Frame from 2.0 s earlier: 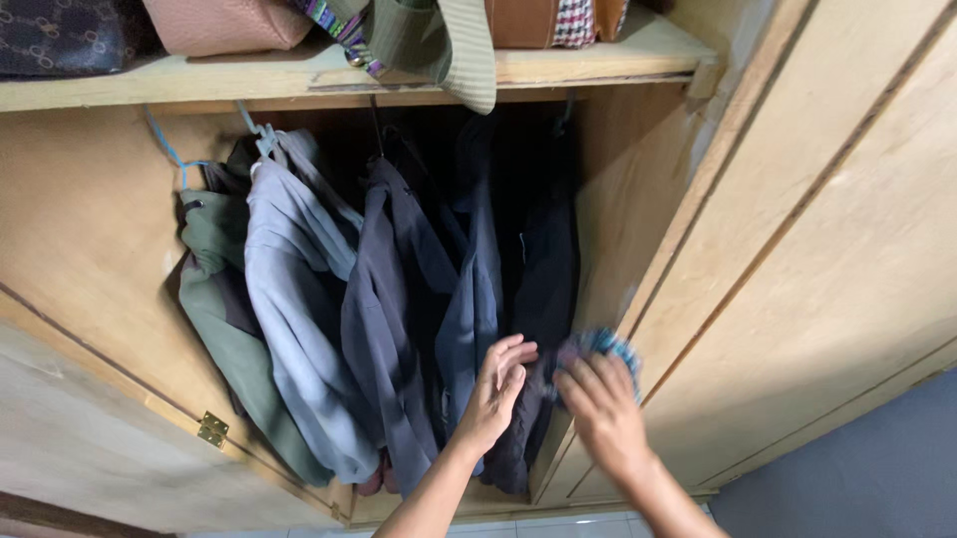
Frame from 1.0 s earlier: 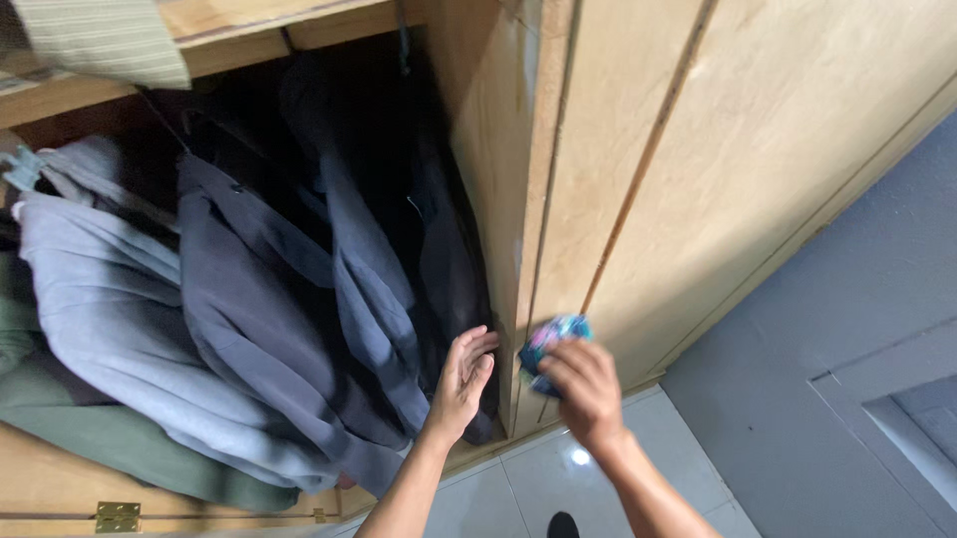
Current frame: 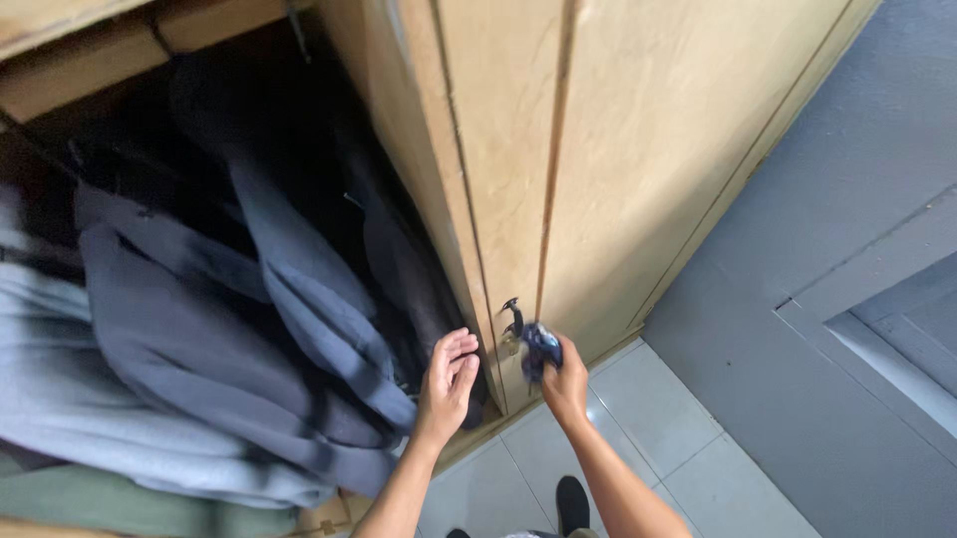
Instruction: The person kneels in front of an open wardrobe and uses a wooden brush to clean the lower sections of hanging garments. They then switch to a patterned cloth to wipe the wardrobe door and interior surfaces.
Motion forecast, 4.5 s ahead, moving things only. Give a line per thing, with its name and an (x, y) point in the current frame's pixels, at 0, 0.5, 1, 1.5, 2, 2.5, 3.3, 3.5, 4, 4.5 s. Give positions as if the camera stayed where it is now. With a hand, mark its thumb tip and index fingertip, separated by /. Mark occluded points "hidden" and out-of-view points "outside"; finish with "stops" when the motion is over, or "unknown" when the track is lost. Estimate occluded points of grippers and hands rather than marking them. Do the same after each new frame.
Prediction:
dark blue patterned cloth: (540, 351) (548, 293) (558, 282) (575, 311) (560, 354) (589, 277) (546, 333) (543, 385) (508, 365) (505, 388)
left hand: (474, 357)/(466, 332) (494, 299)/(436, 270) (492, 295)/(430, 282) (490, 299)/(429, 287) (490, 300)/(427, 290) (488, 298)/(423, 284) (494, 291)/(434, 280) (498, 290)/(439, 270) (497, 294)/(441, 267) (493, 307)/(442, 272)
right hand: (551, 352)/(554, 326) (549, 319)/(562, 291) (556, 300)/(580, 276) (573, 312)/(591, 299) (564, 342)/(575, 333) (587, 300)/(590, 276) (556, 352)/(537, 336) (558, 384)/(540, 372) (532, 380)/(506, 361) (527, 401)/(500, 381)

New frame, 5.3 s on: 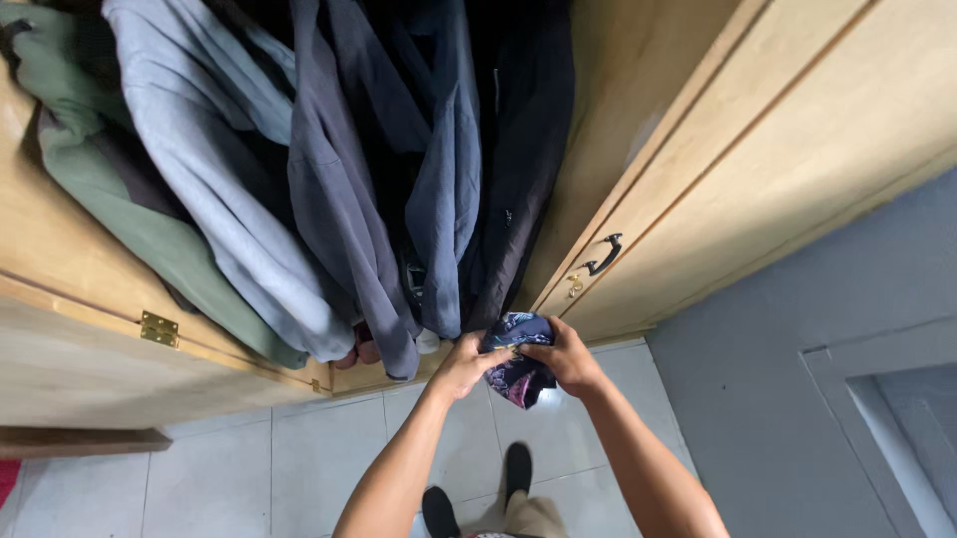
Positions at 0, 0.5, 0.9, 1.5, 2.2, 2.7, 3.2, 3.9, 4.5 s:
dark blue patterned cloth: (519, 356) (525, 292) (533, 359) (411, 424) outside (119, 325) outside (3, 308) outside
left hand: (512, 353)/(515, 341) (536, 298)/(514, 285) (527, 358)/(518, 338) (396, 424)/(399, 395) outside outside outside outside outside
right hand: (522, 348)/(524, 328) (565, 320)/(565, 300) (565, 345)/(561, 327) (408, 416)/(401, 408) (8, 261)/outside (114, 323)/(93, 287) outside (4, 303)/outside outside

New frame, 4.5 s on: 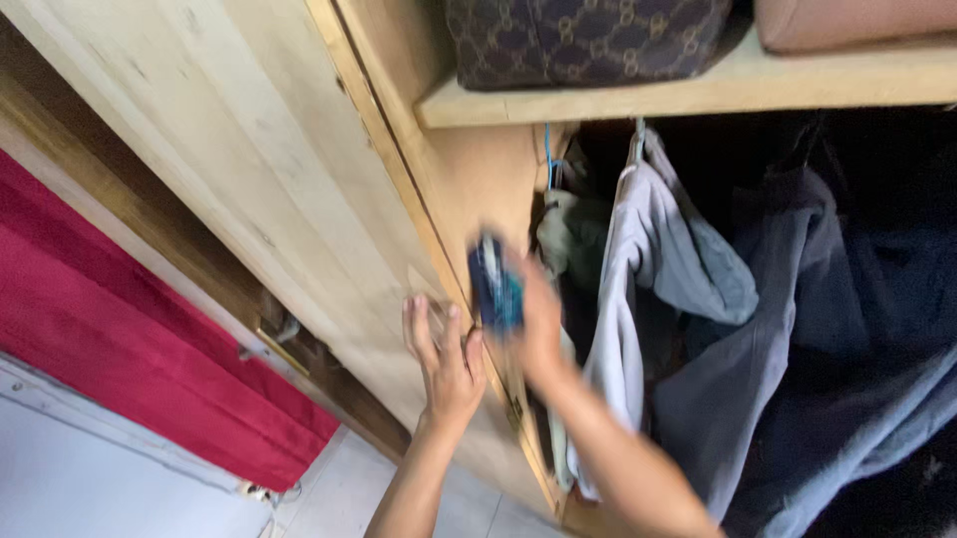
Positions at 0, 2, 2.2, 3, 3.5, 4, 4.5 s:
dark blue patterned cloth: (495, 284) (545, 433) (533, 359) (550, 409) (547, 452) (544, 459) (541, 464)
left hand: (475, 332)/(453, 305) (487, 372)/(479, 344) (486, 377)/(479, 348) (516, 412)/(514, 384) (512, 426)/(513, 399) (510, 443)/(511, 416) (514, 455)/(511, 428)
right hand: (487, 319)/(508, 261) (544, 431)/(548, 402) (531, 377)/(550, 343) (547, 430)/(562, 403) (549, 472)/(555, 452) (546, 474)/(552, 452) (543, 479)/(547, 463)

